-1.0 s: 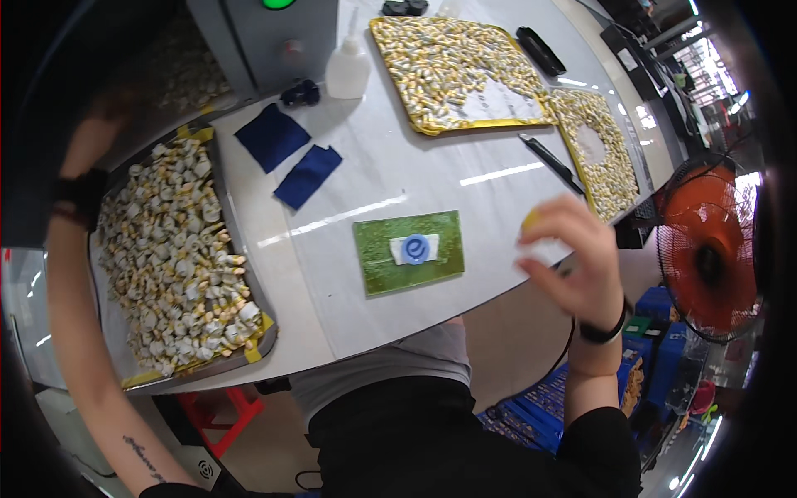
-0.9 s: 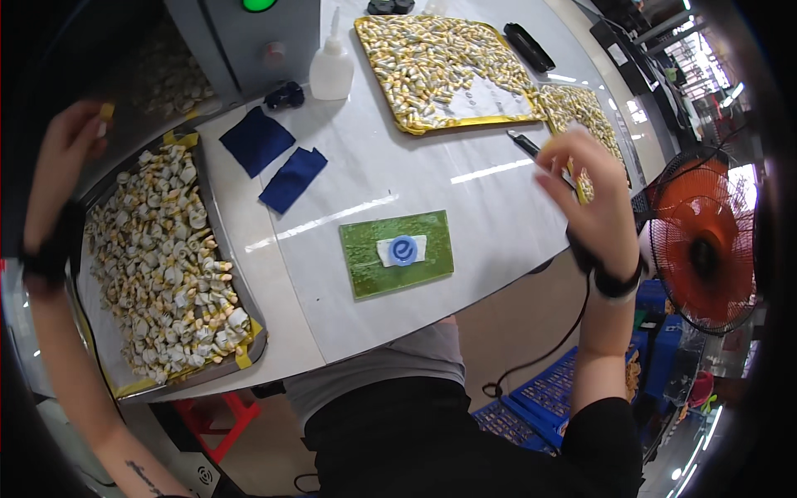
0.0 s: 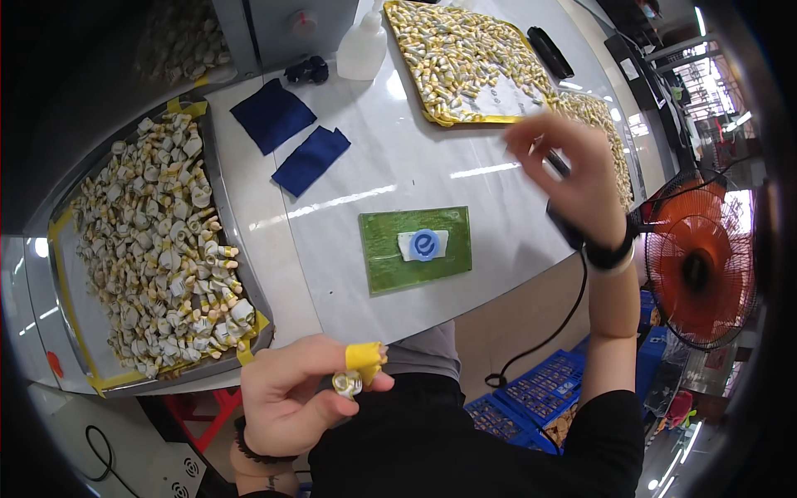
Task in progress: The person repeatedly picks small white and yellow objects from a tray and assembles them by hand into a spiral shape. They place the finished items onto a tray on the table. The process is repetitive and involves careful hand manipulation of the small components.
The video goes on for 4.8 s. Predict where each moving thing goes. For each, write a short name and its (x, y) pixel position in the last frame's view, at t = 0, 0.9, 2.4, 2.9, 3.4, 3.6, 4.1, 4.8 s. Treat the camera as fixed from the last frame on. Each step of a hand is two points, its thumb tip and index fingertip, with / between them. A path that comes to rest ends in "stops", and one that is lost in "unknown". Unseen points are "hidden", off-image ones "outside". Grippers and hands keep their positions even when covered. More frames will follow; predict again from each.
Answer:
white and yellow figurine body: (347, 383) (377, 355) (419, 370) (422, 356) (431, 367) (402, 377) (402, 407) (381, 399)
long white and yellow figurine limb: (509, 149) hidden hidden (444, 370) (451, 381) (427, 388) (421, 424) (398, 416)
left hand: (361, 412)/(367, 357) (353, 354)/(385, 338) (403, 353)/(415, 373) (428, 382)/(422, 335) (440, 387)/(419, 350) (421, 398)/(409, 347) (414, 441)/(412, 375) (387, 421)/(388, 376)
right hand: (520, 150)/(511, 135) (463, 276)/(455, 264) (449, 356)/(442, 337) (457, 360)/(458, 350) (470, 377)/(473, 372) (526, 312)/(540, 293) (604, 147)/(602, 138) (620, 147)/(607, 124)

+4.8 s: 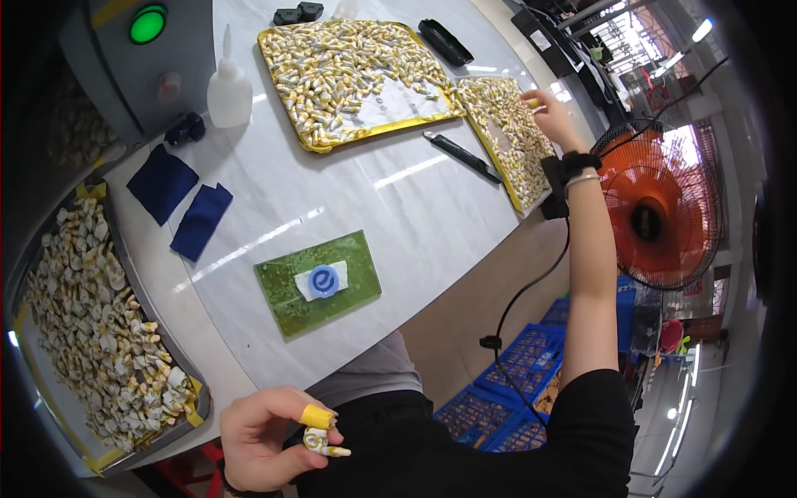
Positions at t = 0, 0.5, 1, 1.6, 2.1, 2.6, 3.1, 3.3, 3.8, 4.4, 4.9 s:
white and yellow figurine body: (315, 439) (314, 434) (311, 434) (298, 436) (299, 421) (280, 419) (291, 415) (299, 417) (322, 424) (329, 424) (321, 418)
long white and yellow figurine limb: (336, 452) (334, 445) (328, 446) (312, 450) (315, 432) (298, 430) (315, 420) (327, 421) (350, 427) (360, 428) (336, 433)
short white and yellow figurine limb: hidden hidden hidden (514, 122) (414, 227) (372, 254) (326, 283) (343, 363) (325, 408) (332, 408) hidden
left hand: (327, 459)/(316, 417) (328, 454)/(314, 410) (323, 449)/(316, 413) (299, 450)/(304, 414) (295, 441)/(300, 396) (285, 444)/(282, 399) (314, 442)/(276, 394) (333, 435)/(283, 397) (358, 437)/(316, 408) (357, 426)/(311, 401) (330, 435)/(317, 394)
right hand: (538, 120)/(520, 100) (532, 123)/(513, 103) (524, 128)/(502, 104) (516, 125)/(518, 120) (440, 216)/(432, 208) (362, 292)/(346, 277) (355, 289)/(344, 286) (363, 347)/(349, 339) (347, 399)/(337, 394) (348, 403)/(340, 393) (349, 427)/(340, 409)

